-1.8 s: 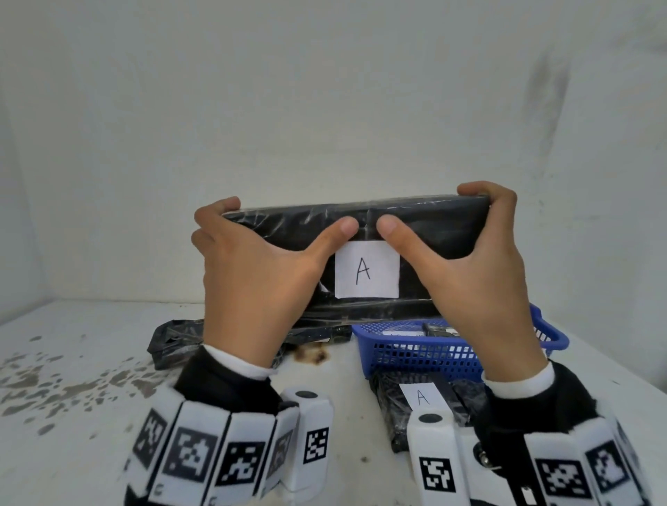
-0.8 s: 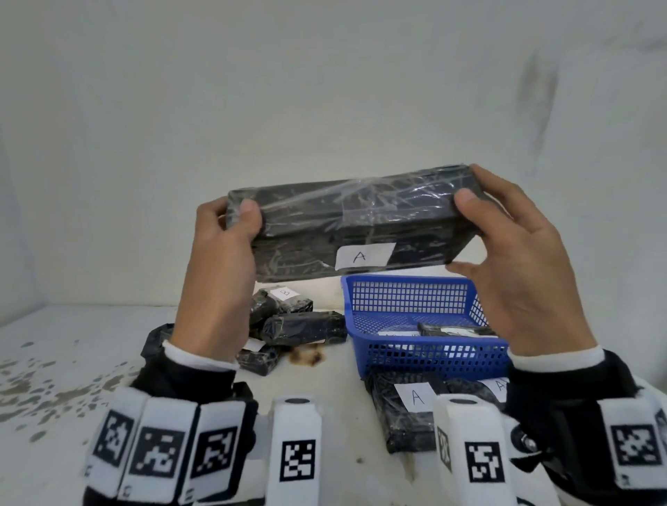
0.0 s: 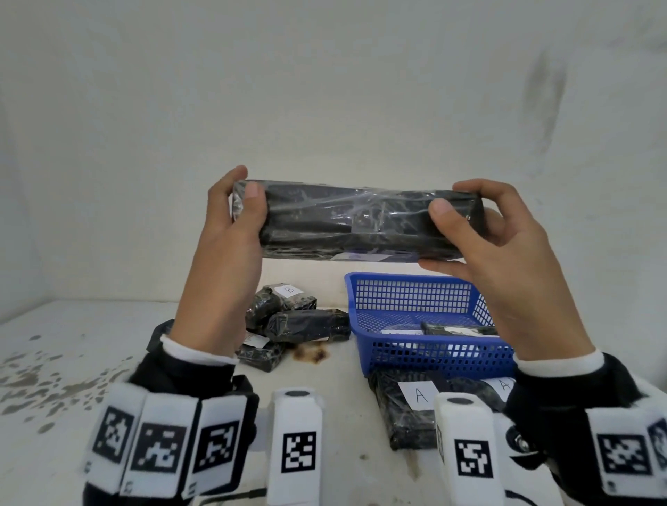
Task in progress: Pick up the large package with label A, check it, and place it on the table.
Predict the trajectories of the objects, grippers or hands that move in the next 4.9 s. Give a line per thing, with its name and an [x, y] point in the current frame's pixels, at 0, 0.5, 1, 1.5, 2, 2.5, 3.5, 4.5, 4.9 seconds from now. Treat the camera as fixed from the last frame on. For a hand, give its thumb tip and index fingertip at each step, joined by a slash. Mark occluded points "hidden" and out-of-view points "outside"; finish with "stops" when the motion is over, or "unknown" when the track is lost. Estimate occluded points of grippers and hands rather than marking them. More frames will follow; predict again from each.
large black plastic-wrapped package labeled A: [360, 221] [361, 222] [363, 231] [361, 223] [373, 212] [368, 216] [356, 206] [357, 199] [358, 207]
left hand: [252, 174]/[259, 158] [339, 221]/[271, 173] [356, 221]/[266, 192] [318, 197]/[253, 179] [236, 179]/[269, 185] [252, 223]/[259, 225] [345, 232]/[261, 187] [236, 190]/[256, 159] [239, 184]/[250, 181]
right hand: [437, 208]/[450, 191] [402, 232]/[454, 172] [389, 226]/[455, 192] [433, 200]/[455, 171] [473, 177]/[471, 157] [463, 211]/[440, 198] [401, 223]/[451, 168] [458, 195]/[459, 176] [463, 192]/[467, 190]

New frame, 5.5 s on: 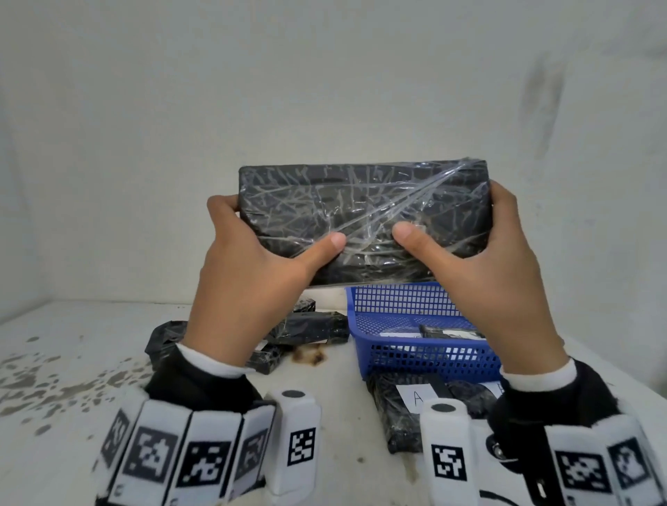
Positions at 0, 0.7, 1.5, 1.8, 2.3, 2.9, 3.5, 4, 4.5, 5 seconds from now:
large black plastic-wrapped package labeled A: [365, 222] [367, 239] [361, 244] [359, 254] [356, 265] [366, 229] [362, 222] [355, 217] [365, 226] [367, 229]
left hand: [345, 230]/[262, 199] [358, 227]/[269, 190] [270, 184]/[254, 194] [275, 179]/[252, 197] [358, 220]/[263, 202] [301, 214]/[264, 194] [247, 190]/[265, 191] [311, 215]/[256, 167] [359, 244]/[261, 183] [347, 207]/[259, 188]
right hand: [400, 223]/[459, 171] [397, 221]/[467, 183] [465, 188]/[472, 163] [452, 191]/[457, 179] [383, 230]/[453, 200] [440, 208]/[476, 171] [469, 198]/[463, 188] [423, 222]/[453, 176] [387, 243]/[468, 168] [396, 227]/[473, 181]

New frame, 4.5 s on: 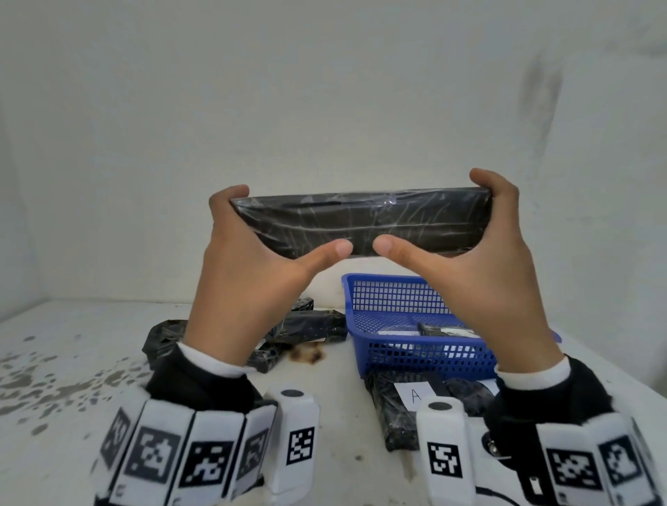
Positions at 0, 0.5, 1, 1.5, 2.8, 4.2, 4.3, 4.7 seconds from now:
large black plastic-wrapped package labeled A: [362, 223] [364, 227] [365, 216] [364, 206] [363, 197] [363, 204] [363, 205] [366, 223]
left hand: [355, 241]/[258, 180] [343, 204]/[255, 185] [290, 182]/[256, 190] [258, 192]/[269, 177] [360, 237]/[252, 174] [239, 188]/[247, 157] [240, 188]/[247, 167] [317, 191]/[265, 179]
right hand: [383, 241]/[465, 165] [393, 224]/[470, 178] [448, 189]/[485, 143] [461, 190]/[459, 170] [403, 232]/[469, 147] [481, 182]/[487, 191] [479, 182]/[487, 191] [423, 200]/[475, 154]

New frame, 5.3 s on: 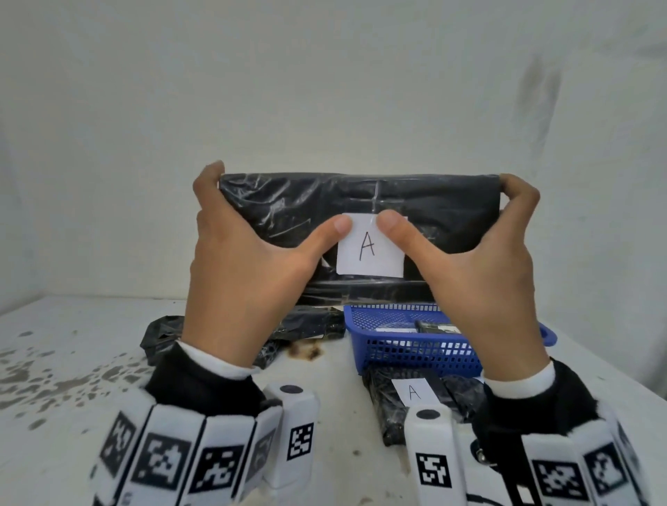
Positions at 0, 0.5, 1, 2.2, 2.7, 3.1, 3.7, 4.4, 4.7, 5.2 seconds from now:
large black plastic-wrapped package labeled A: [361, 238] [358, 239] [356, 247] [360, 232] [359, 222] [359, 223] [358, 270] [364, 251] [370, 253] [382, 238]
left hand: [352, 219]/[238, 159] [281, 174]/[239, 156] [282, 178]/[247, 170] [330, 214]/[255, 179] [309, 196]/[262, 174] [331, 219]/[262, 161] [351, 268]/[324, 184] [352, 265]/[334, 194] [385, 231]/[345, 169] [352, 223]/[361, 189]
right hand: [393, 213]/[483, 172] [446, 183]/[465, 169] [456, 182]/[454, 185] [400, 216]/[449, 185] [427, 198]/[458, 173] [452, 197]/[452, 191] [362, 301]/[355, 207] [415, 221]/[388, 204] [397, 226]/[391, 223] [402, 239]/[404, 230]

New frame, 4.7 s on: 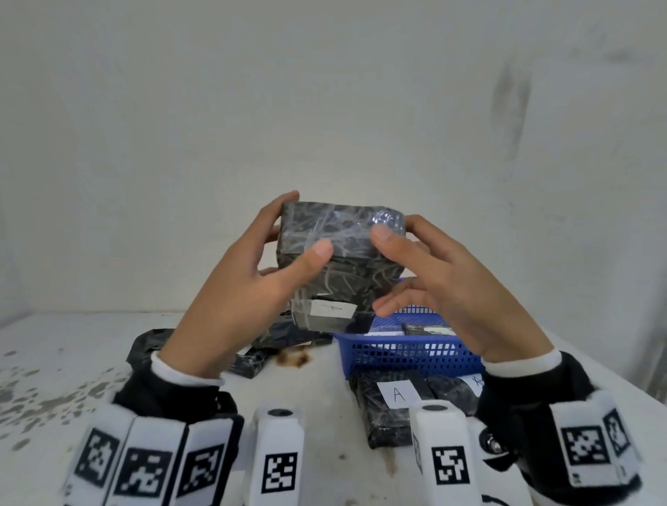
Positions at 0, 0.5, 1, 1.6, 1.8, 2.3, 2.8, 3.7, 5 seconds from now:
large black plastic-wrapped package labeled A: [340, 262] [350, 248] [337, 259] [333, 222] [334, 204] [329, 191] [328, 209] [340, 247] [335, 281]
left hand: [349, 242]/[314, 183] [319, 234]/[329, 201] [340, 233]/[318, 223] [311, 252]/[291, 217] [332, 264]/[302, 210] [325, 253]/[289, 210] [324, 233]/[292, 183] [317, 237]/[289, 216] [328, 231]/[303, 202]
right hand: [361, 236]/[362, 232] [367, 248]/[374, 238] [346, 251]/[372, 245] [350, 266]/[381, 180] [345, 269]/[379, 178] [354, 261]/[375, 192] [354, 248]/[351, 225] [354, 254]/[370, 211] [354, 246]/[372, 205]

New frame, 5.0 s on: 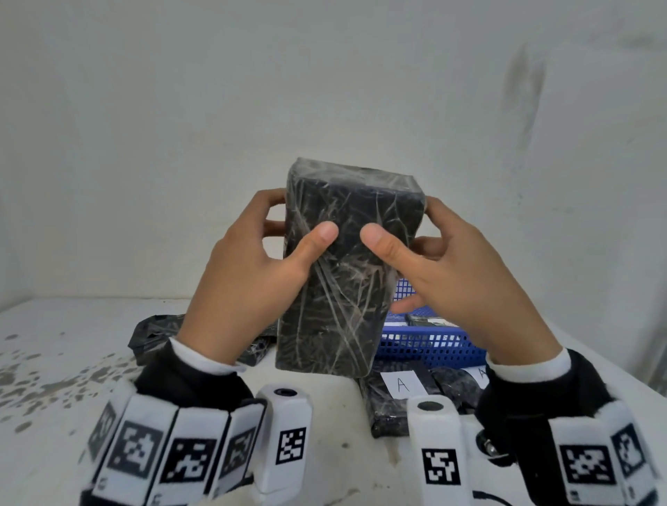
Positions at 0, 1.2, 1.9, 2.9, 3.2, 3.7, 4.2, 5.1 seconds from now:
large black plastic-wrapped package labeled A: [344, 268] [339, 240] [337, 227] [338, 178] [336, 190] [343, 211] [350, 227] [346, 266]
left hand: [339, 214]/[311, 185] [318, 199]/[314, 213] [308, 222]/[300, 202] [328, 224]/[289, 185] [320, 218]/[291, 201] [329, 220]/[307, 158] [313, 202]/[311, 194] [329, 210]/[305, 184]
right hand: [365, 231]/[383, 190] [373, 210]/[372, 210] [397, 198]/[365, 203] [370, 246]/[381, 186] [372, 235]/[379, 211] [356, 231]/[389, 161] [385, 211]/[401, 194] [369, 211]/[389, 173]

